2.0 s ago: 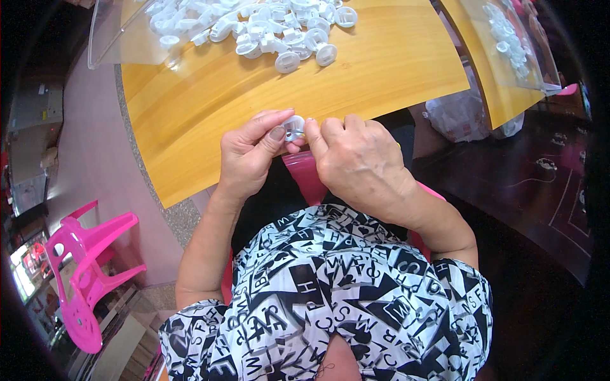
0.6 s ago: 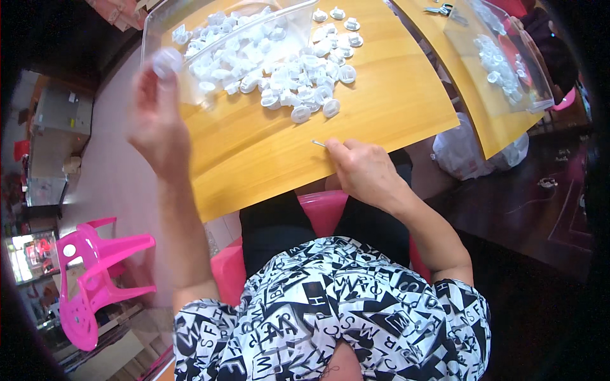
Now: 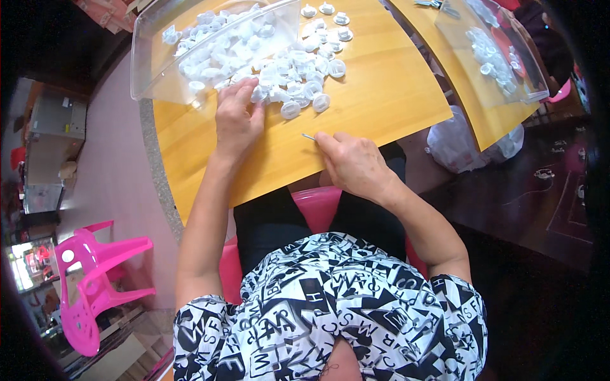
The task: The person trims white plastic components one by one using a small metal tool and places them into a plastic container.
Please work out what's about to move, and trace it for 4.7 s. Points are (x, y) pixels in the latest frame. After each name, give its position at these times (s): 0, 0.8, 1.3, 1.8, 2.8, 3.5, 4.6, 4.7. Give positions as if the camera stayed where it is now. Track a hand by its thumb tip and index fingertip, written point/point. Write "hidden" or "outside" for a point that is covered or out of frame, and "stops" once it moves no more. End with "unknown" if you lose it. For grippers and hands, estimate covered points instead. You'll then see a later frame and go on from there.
small metal tool with yellow handle: (311, 138) (316, 145) (317, 152) (305, 155) (303, 158) (297, 150) stops
round white plastic component: (258, 94) (297, 161) (296, 154) (278, 147) (280, 146) (286, 150) stops
left hand: (258, 103)/(257, 84) (290, 154)/(292, 145) (295, 167)/(293, 141) (269, 152)/(278, 134) (272, 151)/(280, 133) (279, 155)/(285, 138) stops
right hand: (330, 153)/(331, 146) (310, 158)/(307, 153) (306, 159)/(308, 167) (313, 167)/(301, 153) (311, 167)/(293, 158) (321, 170)/(301, 149) (329, 179)/(314, 157) (328, 179)/(313, 157)

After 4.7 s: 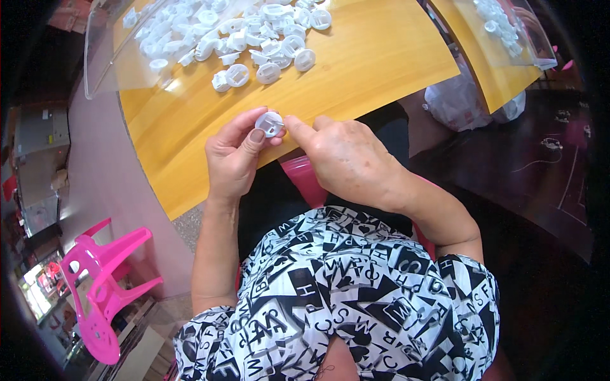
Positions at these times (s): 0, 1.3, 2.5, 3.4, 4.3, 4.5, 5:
right hand: (321, 151)/(300, 126) (295, 143)/(282, 118) (321, 149)/(303, 118) (308, 141)/(298, 121) (306, 139)/(296, 120) stops

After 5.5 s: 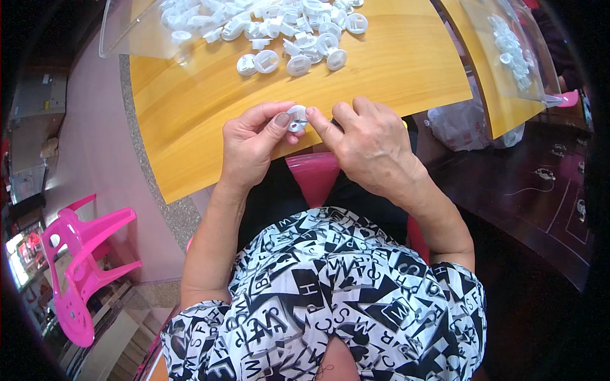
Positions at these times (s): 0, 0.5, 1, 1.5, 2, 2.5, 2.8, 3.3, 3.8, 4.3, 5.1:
small metal tool with yellow handle: (303, 122) (301, 121) (303, 120) (308, 120) (305, 119) (308, 120) (317, 116) (329, 98) (385, 233) (360, 159) (336, 102)
round white plastic component: (297, 118) (296, 117) (297, 116) (297, 115) (297, 116) (296, 118) (294, 116) (124, 9) hidden hidden hidden
round white plastic component: (266, 61) (266, 61) (266, 61) (266, 61) (266, 61) (266, 61) (266, 61) (266, 61) (266, 61) (267, 53) (312, 112)
left hand: (285, 117)/(295, 107) (286, 116)/(295, 107) (289, 118)/(295, 108) (294, 129)/(294, 104) (296, 130)/(296, 105) (293, 132)/(295, 107) (292, 130)/(289, 104) (138, 29)/(120, 11) (254, 77)/(262, 47) (264, 67)/(270, 45) (301, 126)/(319, 107)
right hand: (329, 135)/(322, 114) (325, 134)/(326, 119) (331, 139)/(319, 114) (336, 146)/(325, 117) (336, 141)/(321, 113) (345, 142)/(332, 124) (353, 134)/(336, 115) (351, 114)/(346, 107) (376, 307)/(332, 200) outside/(314, 379) (323, 108)/(314, 111)

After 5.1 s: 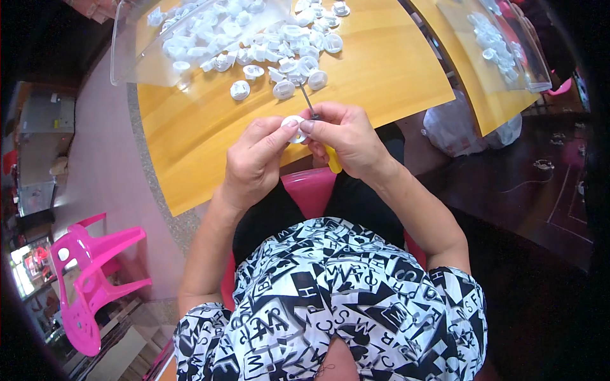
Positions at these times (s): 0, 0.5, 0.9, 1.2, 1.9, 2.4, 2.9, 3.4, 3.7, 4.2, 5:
small metal tool with yellow handle: (315, 118) (306, 126) (299, 122) (287, 133) (285, 123) (286, 127) (284, 127) (284, 125) (285, 126) (288, 133) (287, 128)
round white plastic component: (295, 129) (286, 134) (271, 125) (271, 127) (271, 129) (274, 124) (274, 126) (274, 125) (275, 126) (280, 132) (278, 124)
left hand: (287, 142)/(299, 124) (284, 141)/(284, 120) (267, 132)/(269, 114) (264, 132)/(266, 113) (267, 132)/(271, 114) (268, 129)/(273, 113) (269, 130)/(273, 114) (269, 130)/(273, 114) (271, 132)/(273, 115) (278, 138)/(278, 122) (276, 136)/(275, 115)
right hand: (304, 124)/(297, 128) (291, 132)/(290, 136) (307, 137)/(295, 120) (313, 149)/(288, 125) (316, 149)/(286, 122) (315, 145)/(287, 119) (312, 145)/(287, 122) (314, 146)/(290, 122) (313, 148)/(292, 124) (316, 152)/(301, 135) (308, 148)/(296, 135)

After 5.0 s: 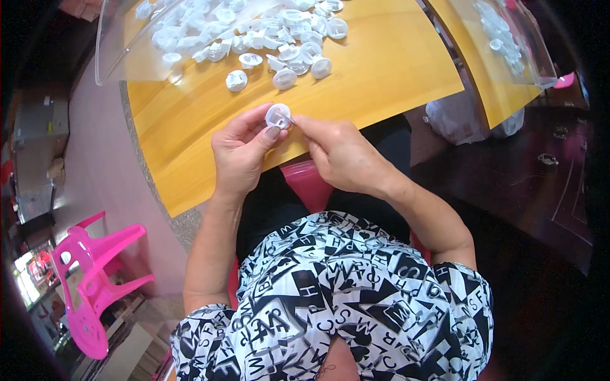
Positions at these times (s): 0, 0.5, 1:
right hand: (312, 141)/(299, 127) (299, 146)/(292, 121) (309, 149)/(300, 119)

